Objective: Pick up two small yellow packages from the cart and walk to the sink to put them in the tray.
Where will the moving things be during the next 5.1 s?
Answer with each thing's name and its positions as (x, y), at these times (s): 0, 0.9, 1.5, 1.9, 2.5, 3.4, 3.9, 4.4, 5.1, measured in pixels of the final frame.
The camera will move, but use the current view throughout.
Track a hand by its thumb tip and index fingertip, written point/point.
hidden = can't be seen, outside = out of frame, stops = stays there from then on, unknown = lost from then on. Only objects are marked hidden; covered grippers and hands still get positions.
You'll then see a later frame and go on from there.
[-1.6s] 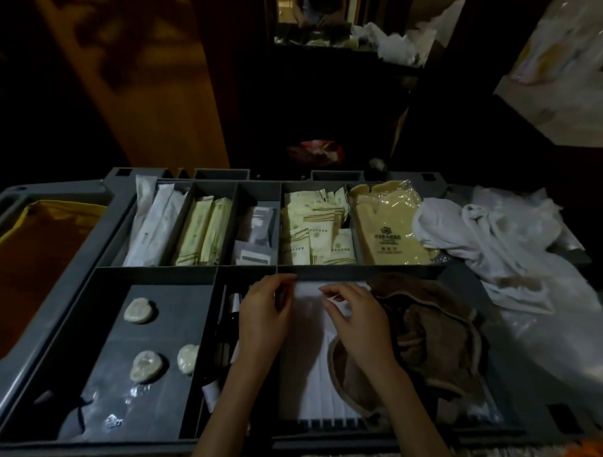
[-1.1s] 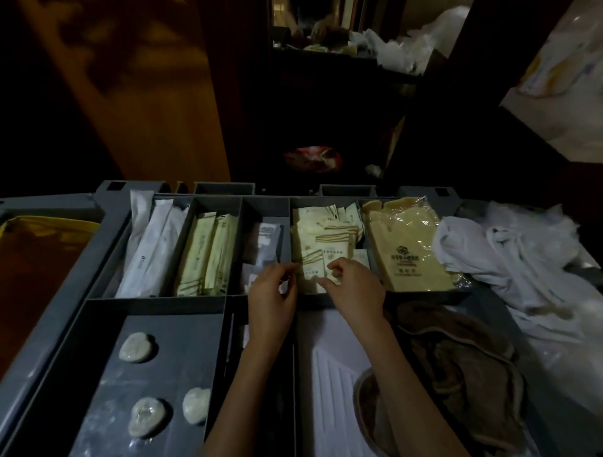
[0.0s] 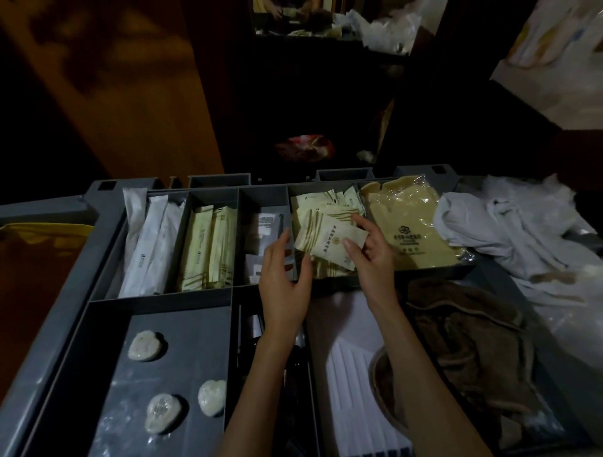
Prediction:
small yellow packet: (337, 241) (328, 260) (291, 248) (293, 250) (296, 249) (312, 250) (321, 262) (316, 264) (452, 343)
small yellow packet: hidden hidden (349, 255) (349, 255) (353, 250) (368, 240) (373, 264) (370, 261) (560, 398)
left hand: (307, 255)/(287, 228) (327, 264)/(322, 255) (285, 249)/(282, 245) (287, 250)/(284, 246) (293, 252)/(289, 246) (309, 251)/(309, 247) (323, 259)/(325, 252) (317, 261)/(315, 252) (475, 354)/(477, 335)
right hand: (344, 241)/(353, 217) (337, 248)/(350, 214) (351, 235)/(319, 205) (334, 231)/(315, 228) (342, 233)/(341, 221) (363, 234)/(362, 226) (364, 263)/(365, 249) (363, 266)/(364, 252) (529, 379)/(525, 363)

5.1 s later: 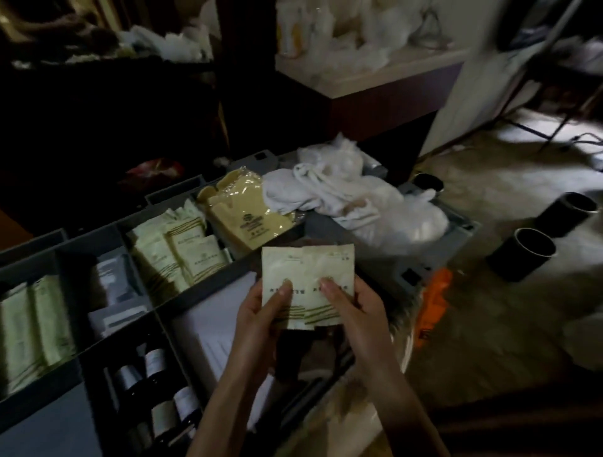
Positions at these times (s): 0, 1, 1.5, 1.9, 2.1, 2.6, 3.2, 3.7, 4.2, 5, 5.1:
small yellow packet: (285, 286) outside outside hidden hidden hidden hidden hidden hidden hidden hidden
small yellow packet: (329, 285) outside hidden hidden hidden hidden hidden hidden hidden hidden hidden
left hand: (289, 286)/(294, 272) outside outside unknown
right hand: (323, 283)/(320, 274) outside unknown

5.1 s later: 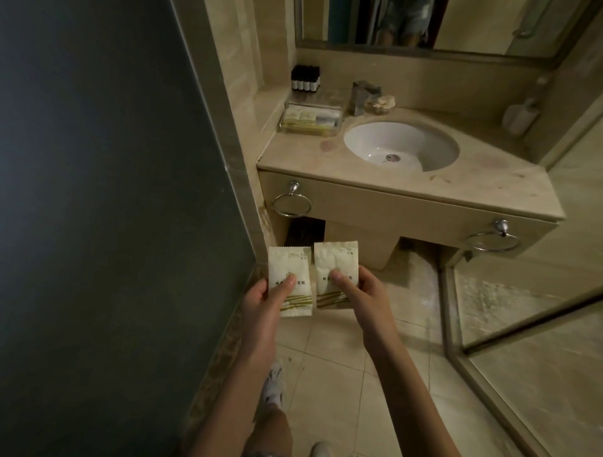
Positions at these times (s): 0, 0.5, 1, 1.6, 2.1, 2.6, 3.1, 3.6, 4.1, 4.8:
small yellow packet: (290, 280) (260, 183) (278, 163) (323, 115) (324, 108) (318, 108) (322, 125) (324, 127) (322, 127) (318, 124)
small yellow packet: (336, 274) (296, 177) (309, 157) (351, 100) (347, 100) (337, 89) (338, 111) (341, 115) (338, 121) (334, 120)
left hand: (296, 279)/(291, 273) (260, 176)/(259, 173) (278, 153)/(277, 151) (328, 102)/(325, 103) (328, 93)/(326, 97) (314, 97)/(314, 97) (318, 114)/(315, 115) (319, 116)/(317, 117) (317, 117)/(314, 113) (331, 129)/(331, 117)
right hand: (334, 271)/(331, 266) (291, 175)/(291, 173) (308, 154)/(306, 151) (351, 95)/(349, 98) (346, 95)/(343, 97) (336, 85)/(335, 85) (336, 107)/(336, 109) (339, 113)/(340, 113) (340, 117)/(338, 120) (334, 116)/(342, 120)

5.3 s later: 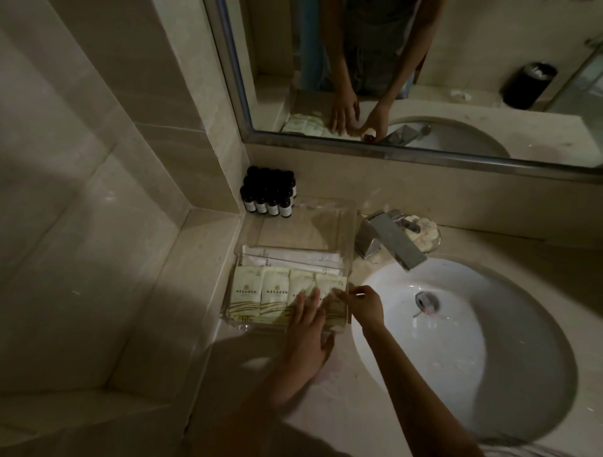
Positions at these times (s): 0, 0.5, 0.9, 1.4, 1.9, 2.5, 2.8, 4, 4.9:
clear amenity tray: (287, 290) (287, 290) (287, 290) (287, 290) (287, 290) (290, 285) (291, 278) (288, 275) (289, 274)
left hand: (334, 331)/(326, 294) (334, 332)/(326, 295) (296, 325)/(277, 286) (287, 326)/(267, 286) (273, 327)/(271, 282) (284, 329)/(279, 276) (281, 319)/(277, 264) (268, 312)/(303, 273) (270, 304)/(303, 266)
right hand: (336, 288)/(348, 294) (340, 285)/(347, 293) (346, 308)/(351, 313) (318, 334)/(315, 338) (313, 315)/(306, 321) (314, 316)/(308, 316) (314, 305)/(309, 305) (316, 303)/(317, 282) (316, 316)/(318, 287)

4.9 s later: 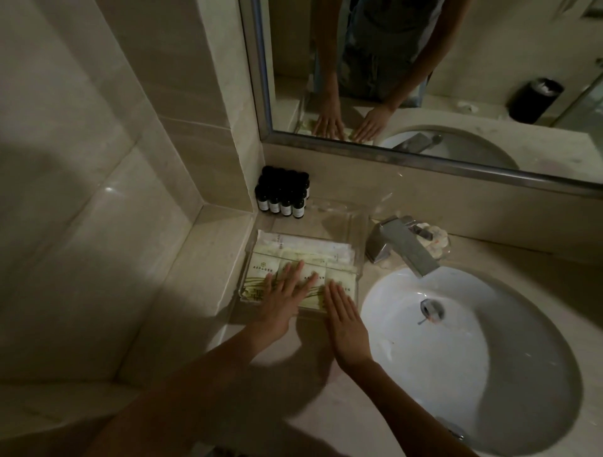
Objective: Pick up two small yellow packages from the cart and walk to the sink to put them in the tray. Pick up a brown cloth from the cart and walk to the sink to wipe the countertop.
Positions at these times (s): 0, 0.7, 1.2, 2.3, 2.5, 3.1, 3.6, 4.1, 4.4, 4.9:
clear amenity tray: (301, 274) (301, 265) (307, 251) (309, 235) stops
left hand: (280, 304)/(315, 268) (276, 297)/(293, 252) (284, 286)/(290, 235) (296, 272)/(298, 231) (302, 288)/(306, 249) (317, 294)/(315, 283) (303, 325)/(307, 314) (279, 339)/(281, 325) (252, 377)/(251, 362) outside
right hand: (325, 318)/(329, 289) (318, 306)/(320, 276) (323, 282)/(331, 256) (329, 273)/(329, 242) (334, 286)/(334, 255) (352, 297)/(349, 293) (362, 311)/(358, 309) (332, 325)/(326, 322) (293, 347)/(286, 351) outside

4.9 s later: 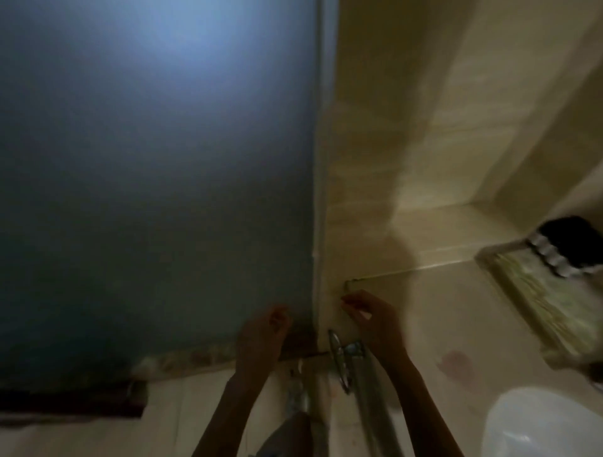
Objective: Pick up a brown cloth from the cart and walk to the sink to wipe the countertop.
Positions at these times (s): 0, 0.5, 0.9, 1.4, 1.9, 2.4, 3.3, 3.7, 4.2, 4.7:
left hand: (288, 321)/(290, 309) (94, 450)/(83, 438) outside outside outside outside outside outside outside outside
right hand: (342, 308)/(340, 303) (157, 384)/(145, 382) outside outside outside outside outside outside outside outside

